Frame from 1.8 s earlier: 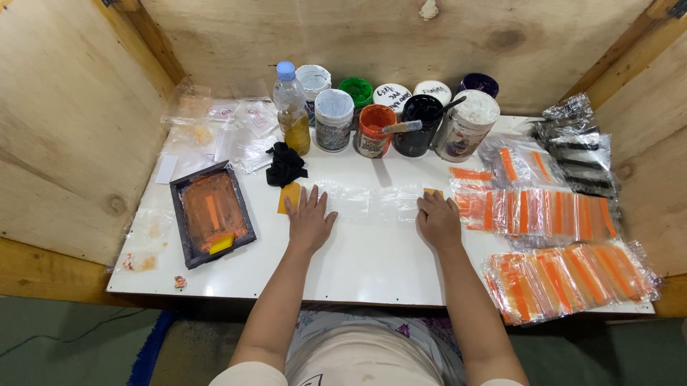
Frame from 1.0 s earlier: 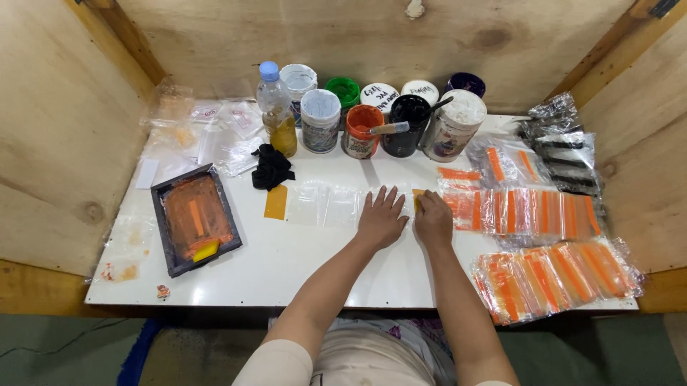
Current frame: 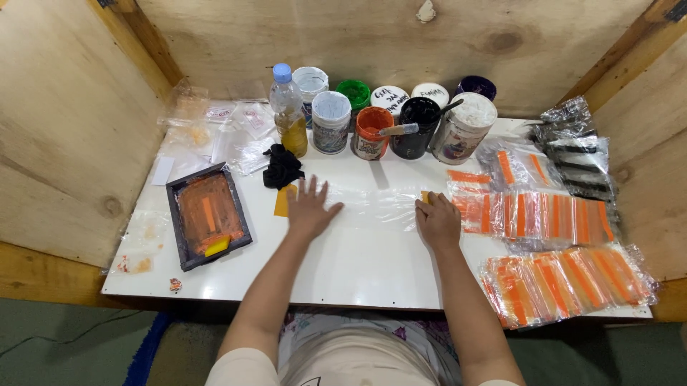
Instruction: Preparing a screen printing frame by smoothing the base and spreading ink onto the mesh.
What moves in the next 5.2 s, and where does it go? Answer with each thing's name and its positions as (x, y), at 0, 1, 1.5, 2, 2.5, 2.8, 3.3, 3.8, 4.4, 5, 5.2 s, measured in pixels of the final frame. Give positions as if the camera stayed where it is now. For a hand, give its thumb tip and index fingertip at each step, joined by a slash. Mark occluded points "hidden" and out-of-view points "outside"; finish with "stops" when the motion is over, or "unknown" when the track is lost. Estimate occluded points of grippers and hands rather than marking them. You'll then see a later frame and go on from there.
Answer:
dark screen printing frame with orange mesh: (208, 216) (208, 216) (208, 216) (208, 216) (208, 216) (208, 216) (208, 216) (208, 216) (225, 212) (242, 218) (266, 214)
small yellow squeegee: (216, 248) (216, 248) (216, 248) (216, 248) (216, 248) (216, 248) (216, 248) (216, 248) (216, 248) (252, 261) (271, 258)
left hand: (343, 202)/(325, 185) (348, 198)/(340, 183) (345, 196)/(338, 182) (318, 196)/(304, 180) (383, 209)/(381, 195) (399, 224)/(390, 198) (399, 221)/(380, 190) (327, 220)/(309, 196) (196, 239)/(190, 238) (213, 254)/(210, 251) (235, 248)/(230, 243)
right hand: (419, 209)/(417, 203) (349, 206)/(352, 191) (395, 210)/(414, 191) (397, 208)/(415, 190) (403, 214)/(409, 199) (396, 223)/(407, 201) (400, 217)/(411, 195) (381, 213)/(390, 191) (265, 222)/(263, 215) (278, 244)/(278, 231) (301, 235)/(299, 226)

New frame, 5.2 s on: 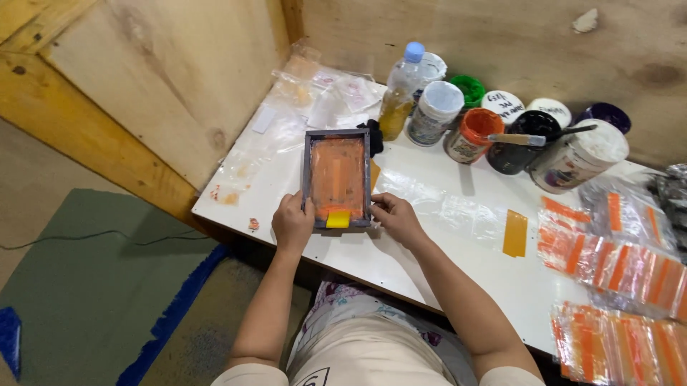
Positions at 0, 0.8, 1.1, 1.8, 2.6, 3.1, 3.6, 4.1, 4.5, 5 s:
dark screen printing frame with orange mesh: (337, 179) (443, 202) (483, 221) (484, 231) stops
small yellow squeegee: (338, 220) (440, 239) (483, 257) (489, 266) stops
left hand: (306, 201)/(303, 195) (418, 218)/(412, 198) (460, 257)/(453, 212) (463, 267)/(458, 224) (465, 266)/(460, 224) (465, 266)/(460, 225) (467, 266)/(460, 226) (469, 261)/(461, 228) (467, 261)/(462, 226) (465, 250)/(462, 228)
right hand: (370, 208)/(369, 199) (468, 242)/(470, 227) (513, 257)/(517, 243) (523, 269)/(523, 250) stops

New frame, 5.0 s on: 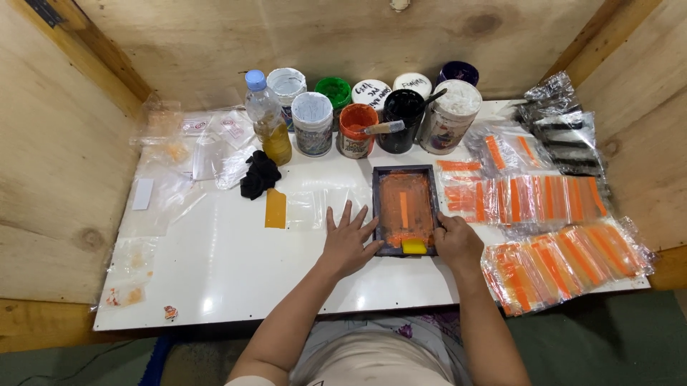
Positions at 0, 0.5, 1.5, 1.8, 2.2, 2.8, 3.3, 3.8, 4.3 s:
dark screen printing frame with orange mesh: (406, 210) (406, 210) (471, 207) (457, 208) (403, 207) stops
small yellow squeegee: (413, 247) (416, 247) (479, 245) (465, 246) (415, 242) stops
left hand: (383, 242)/(376, 220) (378, 233)/(373, 211) (406, 255)/(393, 227) (398, 246)/(394, 224) (376, 218)/(371, 201) (378, 222)/(373, 205) stops
right hand: (442, 229)/(438, 218) (435, 224)/(437, 221) (505, 232)/(505, 225) (491, 228)/(492, 222) (435, 218)/(437, 213) (434, 221)/(436, 213) (433, 223)/(436, 209) (435, 222)/(437, 208) (436, 217)/(437, 208)

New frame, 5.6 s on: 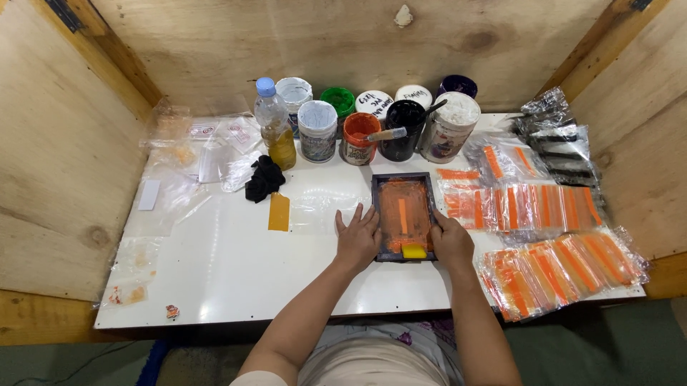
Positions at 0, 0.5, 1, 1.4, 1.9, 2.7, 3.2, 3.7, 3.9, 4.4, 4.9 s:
small yellow squeegee: (413, 252) (413, 252) (413, 252) (413, 252) (413, 252) (413, 252) (413, 252) (413, 252) (409, 252) (409, 235) (404, 243)
left hand: (379, 228)/(377, 215) (377, 229)/(375, 216) (375, 228)/(375, 215) (383, 243)/(372, 218) (384, 250)/(380, 197) (385, 252)/(378, 197) (386, 255)/(377, 200) (384, 257)/(376, 200) stops
right hand: (436, 226)/(436, 213) (436, 225)/(434, 214) (434, 226)/(433, 214) (435, 225)/(434, 212) (435, 224)/(433, 213) (436, 225)/(434, 214) (435, 226)/(433, 214) (412, 247)/(412, 231) (412, 268)/(408, 250) (418, 236)/(415, 234) (411, 248)/(413, 251)

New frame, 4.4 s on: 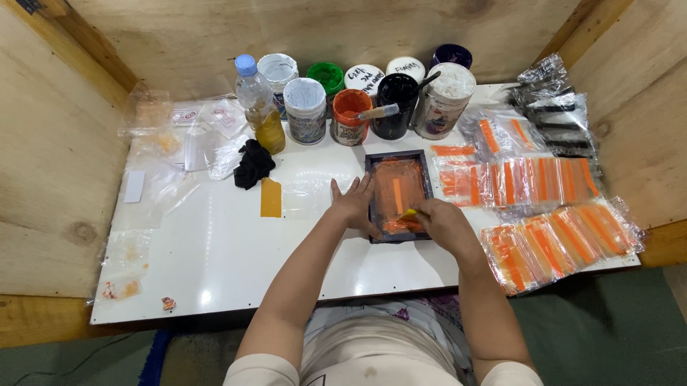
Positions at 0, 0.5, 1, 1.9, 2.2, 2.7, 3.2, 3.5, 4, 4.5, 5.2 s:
small yellow squeegee: (408, 214) (402, 223) (409, 180) (398, 176) (396, 176) (397, 176) (398, 173) (396, 179) (396, 188) (401, 217) (400, 166)
right hand: (417, 215)/(414, 213) (410, 227)/(412, 230) (414, 181)/(413, 180) (402, 175)/(398, 171) (399, 176)/(394, 172) (400, 175)/(397, 171) (401, 175)/(395, 170) (407, 181)/(404, 180) (411, 196)/(404, 194) (418, 222)/(409, 220) (406, 173)/(401, 169)

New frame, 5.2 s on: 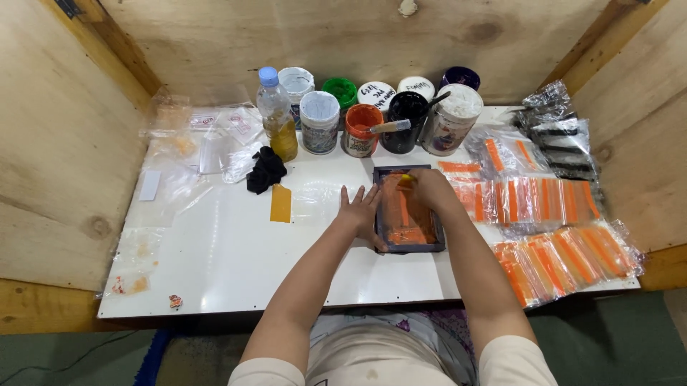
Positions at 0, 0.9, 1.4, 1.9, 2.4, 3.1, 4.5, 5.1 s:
small yellow squeegee: (406, 178) (398, 183) (395, 181) (396, 199) (401, 227) (401, 224) (395, 185) (398, 221)
left hand: (390, 253)/(381, 193) (379, 218)/(374, 169) (368, 214)/(374, 169) (369, 209)/(373, 168) (368, 209)/(374, 168) (378, 231)/(376, 186) (372, 228)/(376, 184) (378, 234)/(375, 186)
right hand: (412, 185)/(407, 182) (408, 185)/(401, 182) (407, 183)/(400, 181) (409, 206)/(399, 205) (416, 232)/(407, 232) (411, 229)/(402, 228) (407, 184)/(400, 185) (414, 225)/(402, 224)

